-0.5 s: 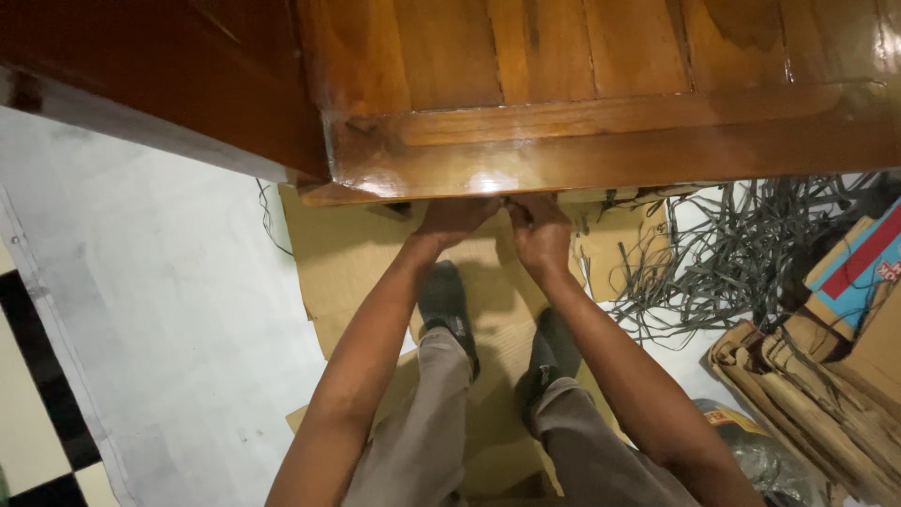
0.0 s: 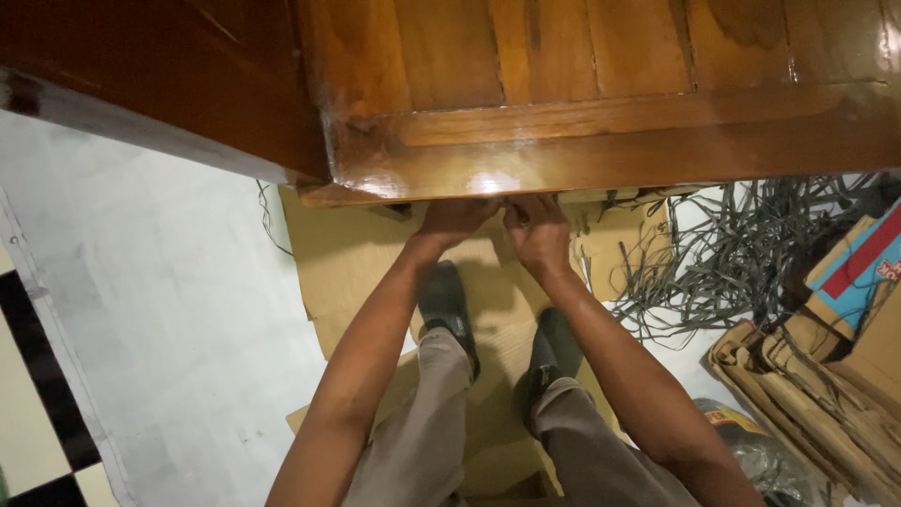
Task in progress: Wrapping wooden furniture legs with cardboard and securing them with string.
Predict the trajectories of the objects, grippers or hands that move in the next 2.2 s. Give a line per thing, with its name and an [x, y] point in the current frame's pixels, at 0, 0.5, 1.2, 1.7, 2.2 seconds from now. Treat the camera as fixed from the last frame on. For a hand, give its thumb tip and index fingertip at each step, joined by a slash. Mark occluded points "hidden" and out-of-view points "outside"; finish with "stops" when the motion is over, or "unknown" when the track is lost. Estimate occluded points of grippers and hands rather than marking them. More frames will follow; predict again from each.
left hand: [498, 201]/[497, 200] [494, 203]/[488, 199] [495, 201]/[485, 197] [494, 201]/[484, 201] [487, 198]/[475, 190]
right hand: [509, 207]/[508, 202] [512, 209]/[512, 200] [508, 209]/[511, 208] [513, 221]/[514, 219] [518, 237]/[517, 240]

